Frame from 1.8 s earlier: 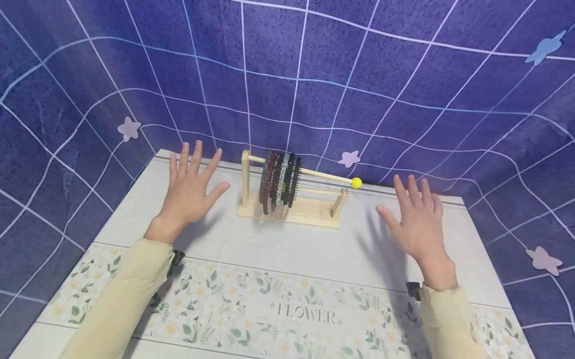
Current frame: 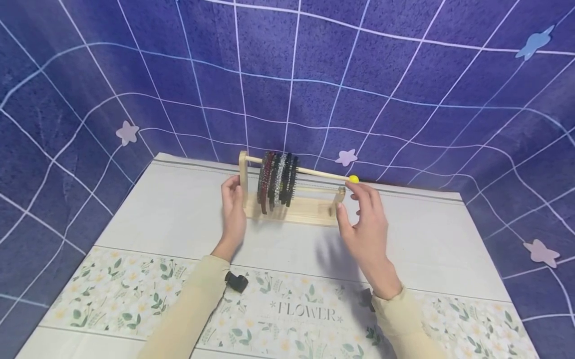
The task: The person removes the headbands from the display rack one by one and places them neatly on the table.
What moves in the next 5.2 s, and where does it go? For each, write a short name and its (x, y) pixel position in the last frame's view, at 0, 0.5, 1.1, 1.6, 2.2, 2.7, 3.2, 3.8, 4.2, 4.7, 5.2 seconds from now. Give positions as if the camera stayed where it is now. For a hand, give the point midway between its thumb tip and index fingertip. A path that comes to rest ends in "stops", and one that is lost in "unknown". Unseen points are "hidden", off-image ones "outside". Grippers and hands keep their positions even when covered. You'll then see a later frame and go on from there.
black toothed headband: (292, 182) (292, 182) (292, 182) (292, 179) (296, 180) (303, 176) (308, 170) (317, 165) (328, 164) (346, 163) (362, 163)
right hand: (337, 193) (310, 193) (291, 186) (285, 184) (290, 185) (299, 179) (308, 173) (318, 168) (330, 167) (349, 166) (365, 167)

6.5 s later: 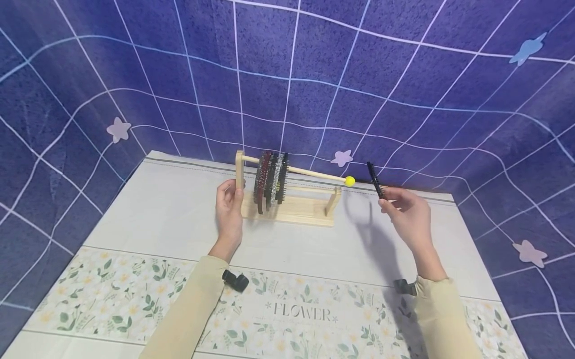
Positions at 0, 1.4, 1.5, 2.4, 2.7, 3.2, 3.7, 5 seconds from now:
black toothed headband: (376, 183) (363, 201) (362, 201) (356, 211) stops
right hand: (375, 197) (367, 220) (367, 221) (362, 229) (362, 229) (361, 222) (374, 208) (346, 202)

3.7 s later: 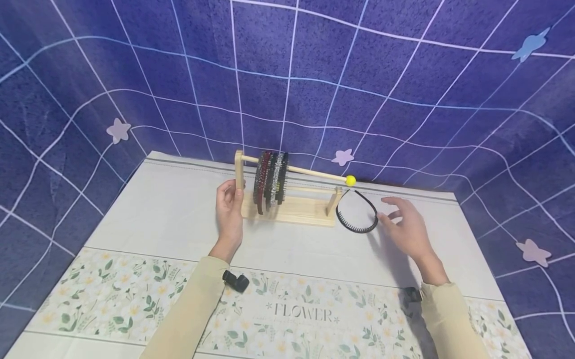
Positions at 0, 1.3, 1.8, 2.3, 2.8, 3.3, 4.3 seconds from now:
right hand: (375, 207) (346, 202) (321, 202) (302, 199) (286, 192) (277, 187) (277, 188)

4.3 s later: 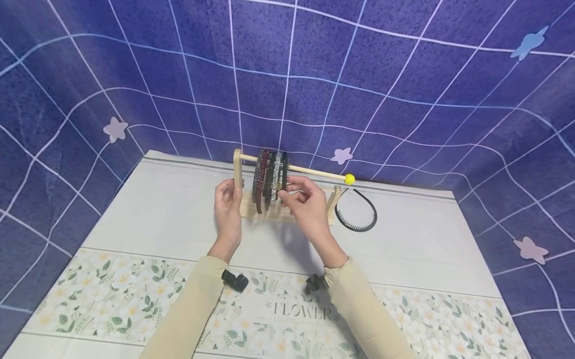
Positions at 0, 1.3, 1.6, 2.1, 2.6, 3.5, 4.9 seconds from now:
dark gray toothed headband: (284, 175) (299, 172) (302, 171) (308, 169) (320, 167) (346, 164) (382, 186)
right hand: (276, 187) (297, 178) (301, 177) (308, 176) (321, 173) (348, 168) (380, 195)

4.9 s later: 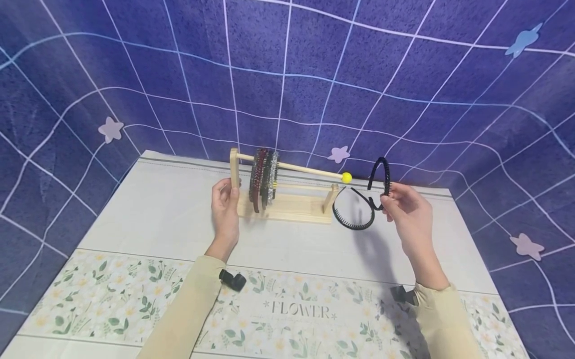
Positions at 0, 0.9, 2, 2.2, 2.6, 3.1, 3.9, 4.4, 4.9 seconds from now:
dark gray toothed headband: (379, 183) (403, 196) (406, 201) (404, 205) (397, 210) stops
right hand: (377, 193) (403, 211) (410, 221) (409, 224) (403, 229) (400, 235) (400, 226) (397, 217) (380, 211)

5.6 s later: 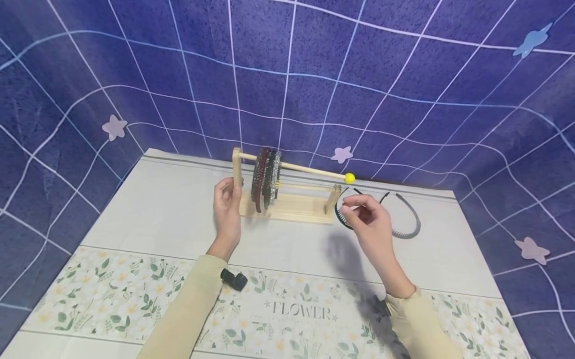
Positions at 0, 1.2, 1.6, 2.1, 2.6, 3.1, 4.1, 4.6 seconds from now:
silver rhinestone headband: (276, 175) (276, 175) (276, 175) (276, 171) (276, 171) (279, 171) (297, 162) (303, 158)
right hand: (337, 206) (283, 196) (277, 189) (267, 185) (267, 185) (271, 185) (288, 176) (296, 169)

